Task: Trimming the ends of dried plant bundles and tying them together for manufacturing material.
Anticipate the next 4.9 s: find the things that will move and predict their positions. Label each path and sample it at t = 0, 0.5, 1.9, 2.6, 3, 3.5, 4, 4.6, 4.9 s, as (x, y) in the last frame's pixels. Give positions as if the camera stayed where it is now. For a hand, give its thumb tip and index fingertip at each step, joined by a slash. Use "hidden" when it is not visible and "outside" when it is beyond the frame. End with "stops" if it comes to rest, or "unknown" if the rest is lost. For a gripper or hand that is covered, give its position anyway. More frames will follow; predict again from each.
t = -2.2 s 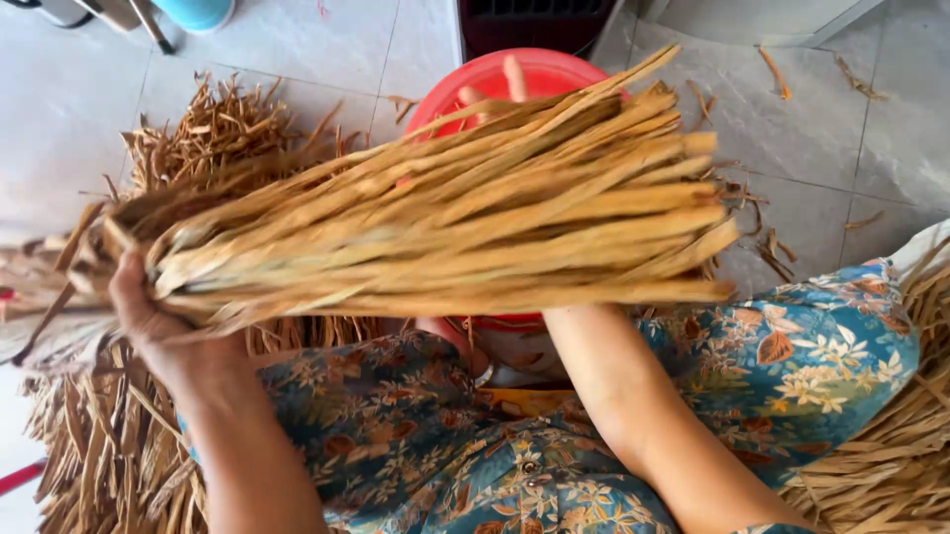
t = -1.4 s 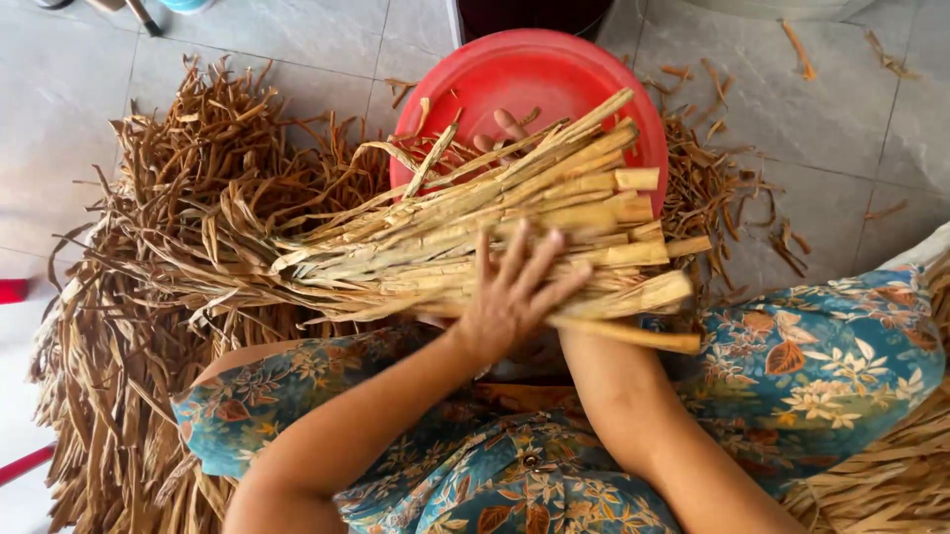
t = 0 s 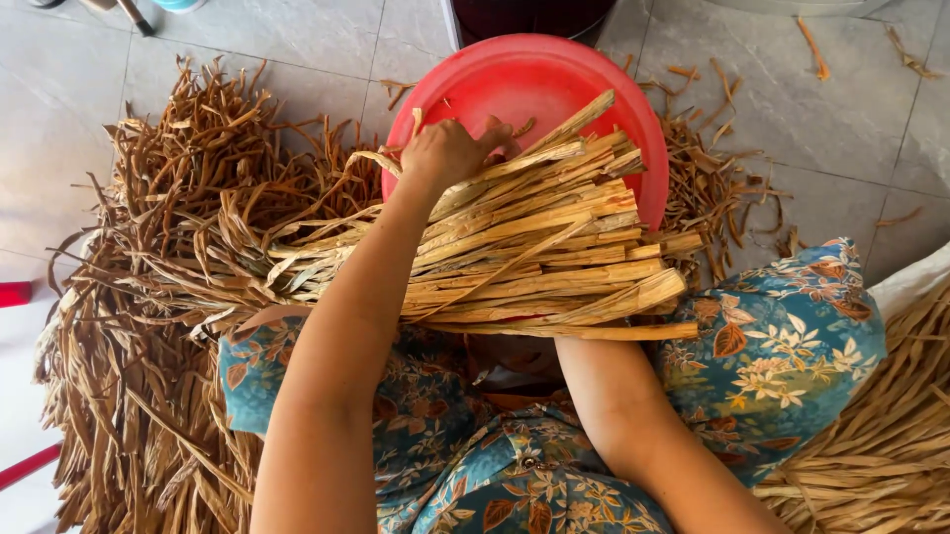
bundle of dried plant stalks: (468, 245) (456, 248) (464, 243) (448, 222) (447, 225) (462, 218) (431, 234) (429, 247) (431, 247)
thin dried tying strand: (512, 133) (489, 131) (467, 112) (471, 93) (462, 109) (441, 101) (480, 104) (539, 198) (567, 182)
left hand: (499, 130)/(462, 151) (490, 155)/(493, 162) (563, 343)/(615, 279) (553, 221)/(569, 147) (539, 229)/(571, 169) (481, 118)/(457, 129) (516, 138)/(505, 130) (533, 206)/(543, 197) (559, 241)/(532, 176)
right hand: (595, 238)/(562, 211) (592, 254)/(565, 227) (566, 190)/(563, 171) (573, 249)/(565, 245) (559, 286)/(549, 265) (524, 299)/(520, 286) (522, 231)/(524, 221) (545, 207)/(541, 193) (558, 197)/(549, 194)

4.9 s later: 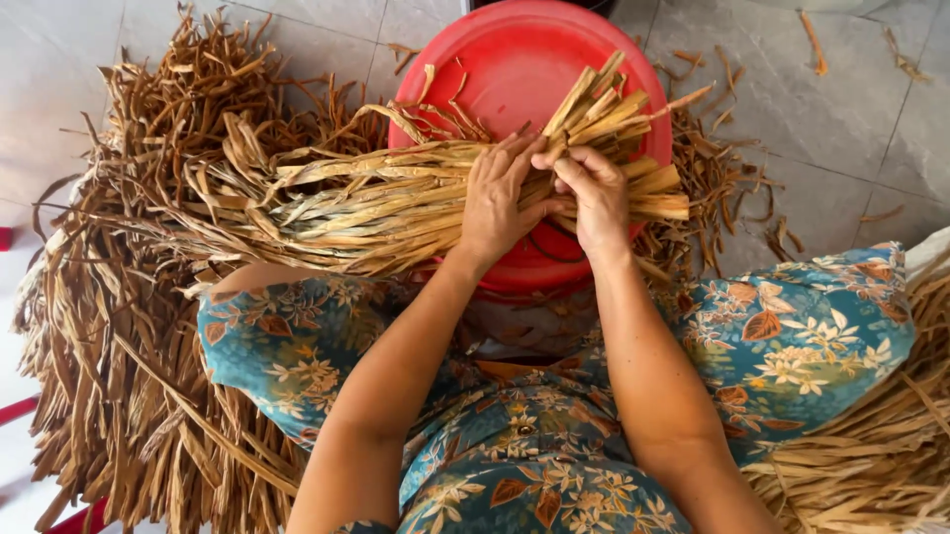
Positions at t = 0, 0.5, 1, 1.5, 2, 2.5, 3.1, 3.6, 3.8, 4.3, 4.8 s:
thin dried tying strand: (572, 145) (560, 137) (555, 152) (552, 166) (546, 168) (538, 165) (544, 171) (544, 166) (550, 174) (540, 170) (548, 171)
left hand: (558, 205)/(537, 135) (557, 181)/(544, 166) (536, 180)/(530, 163) (550, 181)/(541, 171) (550, 181)/(542, 172) (547, 187)/(541, 167) (525, 173)/(528, 166) (540, 180)/(535, 166) (542, 183)/(534, 168) (528, 176)/(532, 165) (529, 181)/(539, 170)
right hand: (562, 160)/(553, 157) (555, 156)/(548, 151) (509, 172)/(490, 161) (560, 168)/(576, 172) (544, 148)/(559, 138) (535, 175)/(547, 175) (546, 187)/(568, 172) (561, 175)/(563, 147) (562, 166)/(566, 140) (544, 183)/(557, 170) (553, 181)/(567, 174)

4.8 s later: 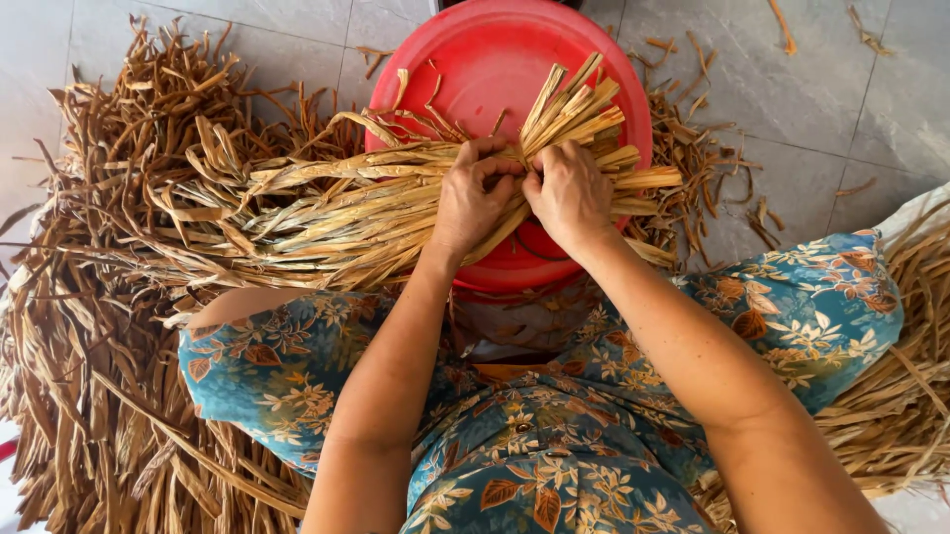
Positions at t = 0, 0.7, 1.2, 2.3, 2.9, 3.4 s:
bundle of dried plant stalks: (404, 205) (405, 204) (406, 205) (429, 137) (403, 156) (448, 171)
thin dried tying strand: (525, 163) (523, 161) (527, 168) (466, 103) (427, 117) (482, 160)
dark-handled scissors: (530, 240) (530, 240) (530, 240) (530, 240) (533, 203) hidden
left hand: (507, 175)/(516, 162) (518, 179)/(515, 161) (515, 179)/(517, 160) (439, 151)/(435, 95) (377, 130)/(402, 111) (450, 176)/(457, 100)
right hand: (531, 173)/(545, 165) (532, 167)/(538, 162) (533, 166)/(542, 158) (622, 155)/(618, 148) (541, 222)/(545, 194) (625, 160)/(599, 129)

